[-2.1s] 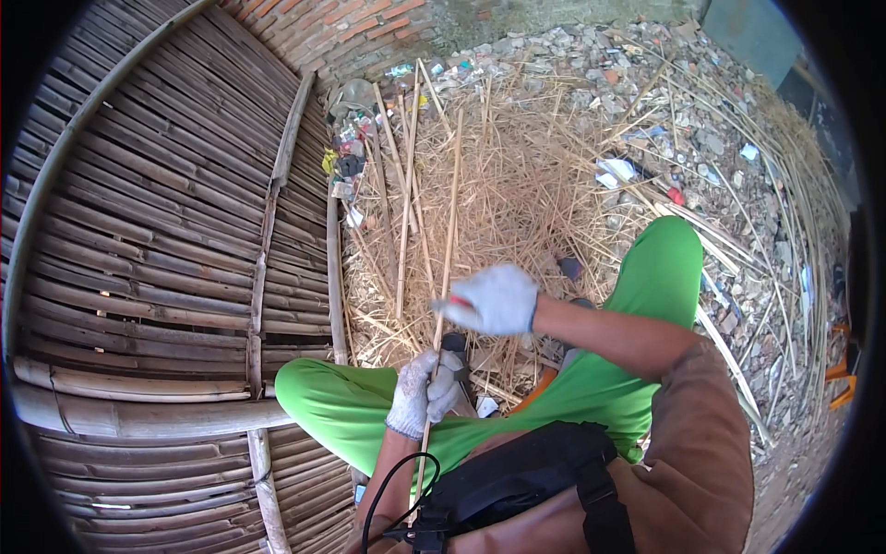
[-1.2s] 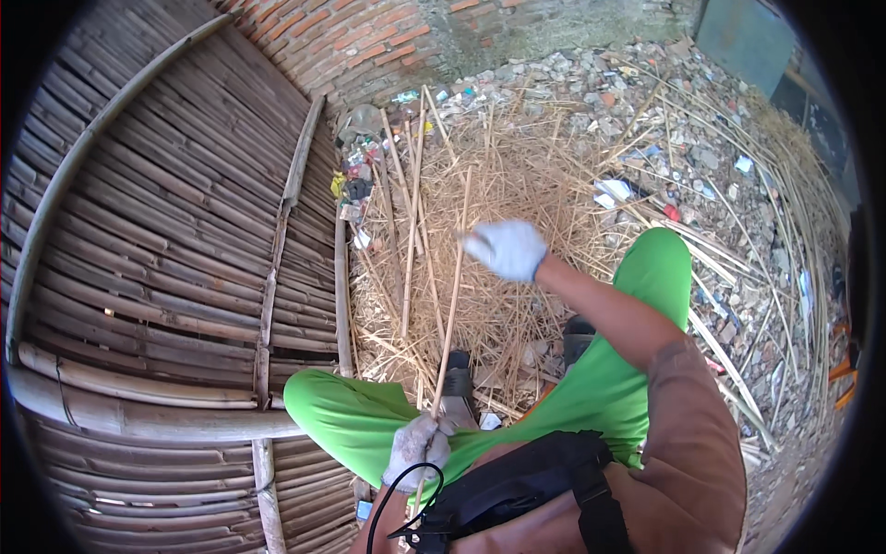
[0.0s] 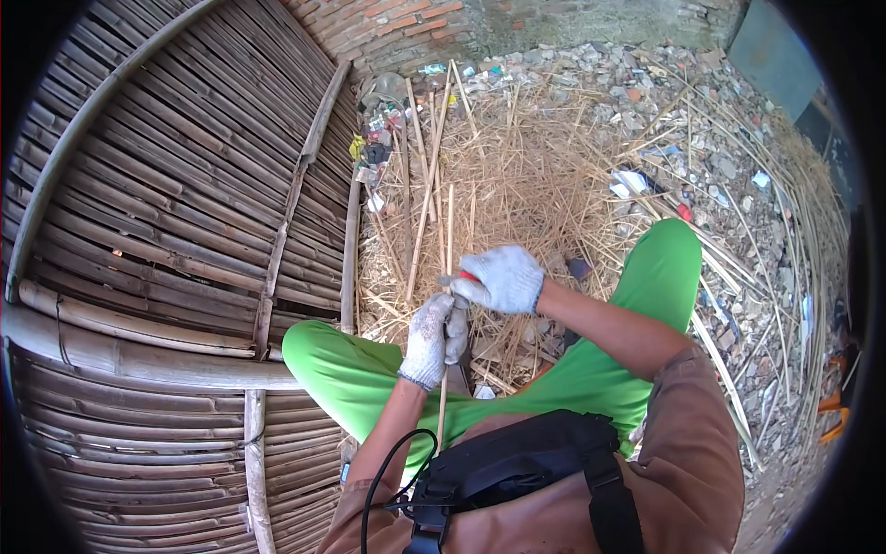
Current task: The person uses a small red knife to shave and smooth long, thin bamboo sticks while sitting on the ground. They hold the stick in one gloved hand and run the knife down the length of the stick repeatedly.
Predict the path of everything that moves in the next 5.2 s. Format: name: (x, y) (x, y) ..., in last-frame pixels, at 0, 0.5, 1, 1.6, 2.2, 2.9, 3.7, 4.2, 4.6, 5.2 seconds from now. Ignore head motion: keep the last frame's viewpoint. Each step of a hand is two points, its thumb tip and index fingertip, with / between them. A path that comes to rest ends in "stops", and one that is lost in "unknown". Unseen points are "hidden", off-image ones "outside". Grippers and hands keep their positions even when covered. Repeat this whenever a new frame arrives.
long thin bamboo stick: (446, 316) (453, 313) (486, 287) (444, 280) (446, 294) (419, 293) (445, 273) (453, 273) (433, 270) (430, 257)
small red knife: (467, 277) (517, 190) (536, 172) (461, 288) (476, 220) (500, 162) (474, 208) (501, 171) (468, 262) (447, 297)
left hand: (444, 298)/(458, 306) (449, 319)/(467, 329) (475, 348)/(481, 347) (438, 329)/(448, 339) (436, 353)/(439, 362) (413, 378)/(418, 384) (430, 367)/(427, 360) (434, 382)/(435, 390) (433, 352)/(440, 351) (424, 355)/(434, 368)
right hand: (450, 284)/(476, 277) (493, 175)/(498, 193) (508, 160)/(513, 170) (447, 286)/(477, 281) (463, 230)/(486, 228) (488, 162)/(508, 165) (457, 218)/(487, 218) (476, 175)/(493, 174) (461, 273)/(474, 261) (440, 312)/(461, 296)

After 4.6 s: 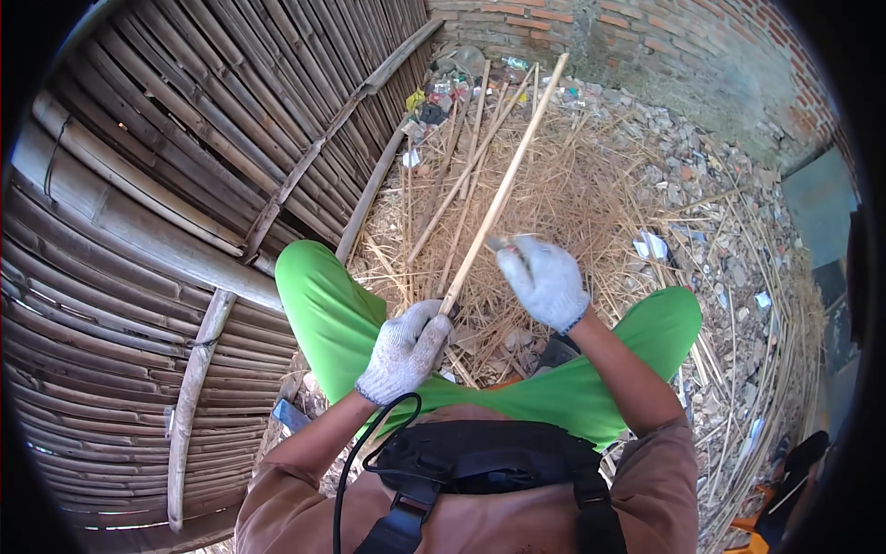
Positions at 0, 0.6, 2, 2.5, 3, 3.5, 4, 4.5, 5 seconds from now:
long thin bamboo stick: (478, 242) (483, 229) (543, 250) (582, 250) (552, 237) (499, 244) (489, 240) (498, 258) (471, 249)
small red knife: (509, 249) (481, 273) (592, 188) (634, 192) (582, 207) (512, 254) (494, 260) (572, 182) (529, 221)
left hand: (447, 321)/(449, 322) (440, 320)/(440, 336) (504, 310)/(510, 311) (542, 297)/(544, 310) (536, 257)/(542, 265) (484, 267)/(491, 267) (468, 279)/(475, 282) (453, 320)/(457, 322) (447, 300)/(450, 315)
right hand: (502, 256)/(513, 251) (470, 285)/(493, 278) (573, 177)/(575, 193) (620, 179)/(619, 197) (576, 207)/(578, 214) (502, 250)/(520, 264) (486, 250)/(509, 265) (566, 177)/(572, 192) (524, 214)/(535, 231)

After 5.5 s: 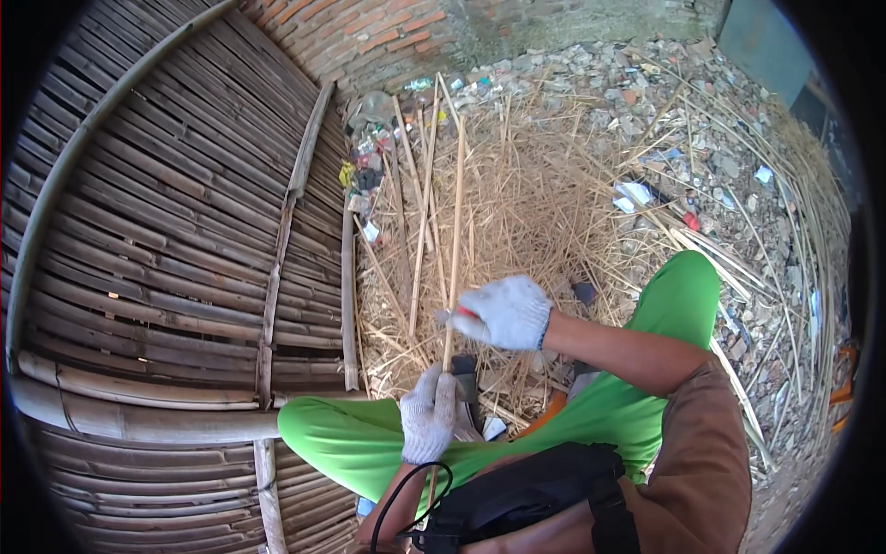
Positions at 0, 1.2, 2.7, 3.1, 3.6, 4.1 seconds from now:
long thin bamboo stick: (451, 312) (441, 319) (438, 324) (471, 346) (449, 340) (451, 340)
small red knife: (464, 313) (456, 344) (459, 332) (530, 172) (481, 268) (468, 332)
left hand: (447, 375)/(455, 391) (438, 382)/(454, 395) (441, 394)/(452, 395) (445, 444)/(446, 441) (443, 411)/(459, 411) (450, 401)/(464, 407)
right hand: (453, 319)/(479, 310) (448, 360)/(473, 346) (451, 334)/(483, 326) (513, 173)/(532, 185) (470, 280)/(492, 276) (461, 347)/(487, 334)

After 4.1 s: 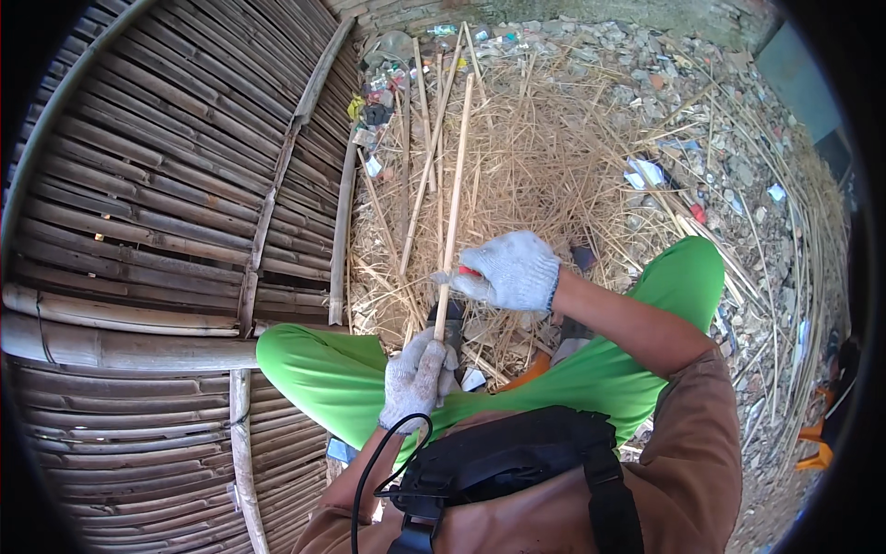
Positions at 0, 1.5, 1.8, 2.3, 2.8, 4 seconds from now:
long thin bamboo stick: (446, 277) (516, 291) (512, 296) (510, 288) (512, 287) (499, 287)
small red knife: (464, 271) (549, 199) (549, 204) (538, 205) (540, 205) (531, 208)
left hand: (437, 341)/(450, 350) (487, 383)/(487, 362) (527, 434)/(536, 411) (495, 421)/(510, 388) (507, 415)/(532, 375) (383, 302)/(404, 294)
right hand: (456, 286)/(483, 277) (521, 201)/(530, 207) (517, 198)/(523, 203) (512, 206)/(520, 210) (509, 208)/(514, 209) (507, 209)/(518, 219)

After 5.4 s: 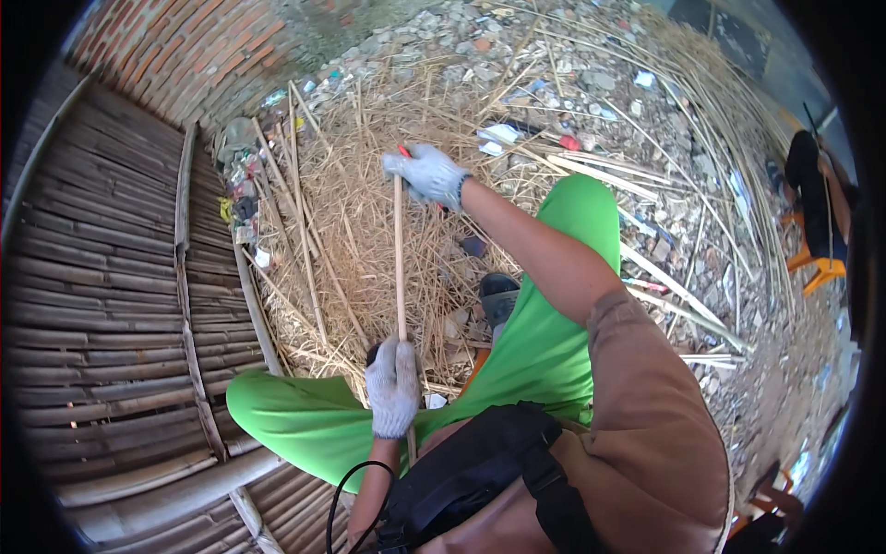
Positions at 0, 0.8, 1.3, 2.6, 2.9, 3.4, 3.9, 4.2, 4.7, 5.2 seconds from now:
long thin bamboo stick: (401, 305) (403, 323) (404, 308) (398, 322) (400, 332) (399, 344) (408, 331) (407, 352) (384, 317) (376, 315)
small red knife: (408, 157) (404, 168) (405, 167) (381, 178) (373, 175) (368, 197) (387, 174) (394, 166) (381, 222) (374, 215)
left hand: (405, 345)/(407, 340) (405, 264)/(398, 264) (414, 375)/(424, 365) (411, 377)/(417, 376) (408, 369)/(415, 378) (393, 269)/(403, 278) (411, 371)/(426, 377) (409, 401)/(428, 408) (390, 384)/(405, 373) (372, 365)/(388, 348)
right hand: (380, 162)/(396, 177) (376, 166)/(383, 183) (384, 157)/(388, 171) (375, 194)/(384, 198) (372, 193)/(381, 191) (366, 215)/(373, 213) (383, 201)/(393, 207) (389, 181)/(399, 186) (351, 232)/(371, 240) (342, 224)/(358, 228)

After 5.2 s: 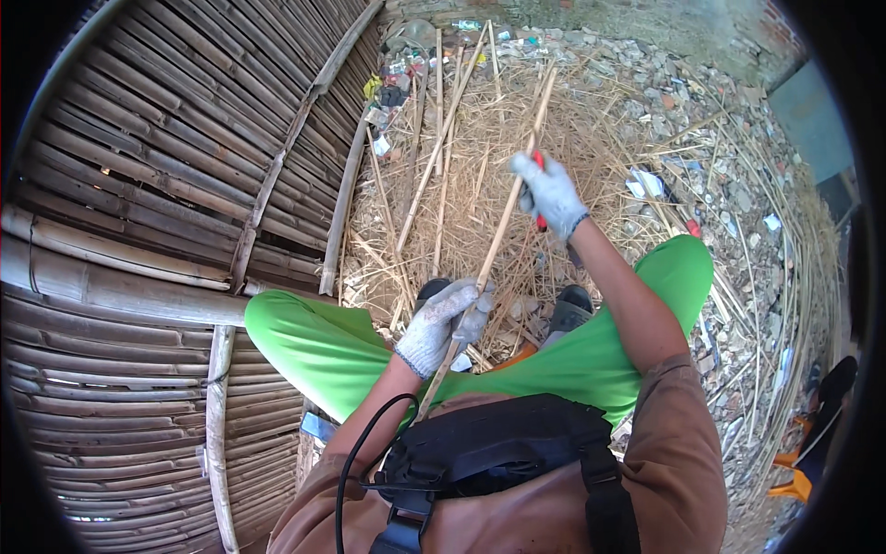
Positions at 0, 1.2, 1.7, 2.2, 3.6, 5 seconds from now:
long thin bamboo stick: (493, 252) (450, 243) (451, 247) (475, 240) (481, 253) (484, 252)
small red knife: (539, 172) (547, 202) (486, 203) (503, 208) (538, 155) (483, 240)
left hand: (468, 291)/(486, 286) (446, 259)/(453, 255) (463, 222)/(449, 210) (488, 241)/(473, 219) (484, 265)/(488, 268) (456, 311)/(467, 307)
right hand: (511, 160)/(515, 173) (527, 223)/(539, 212) (464, 219)/(481, 196) (471, 210)/(481, 218) (510, 150)/(516, 164) (480, 245)/(491, 232)

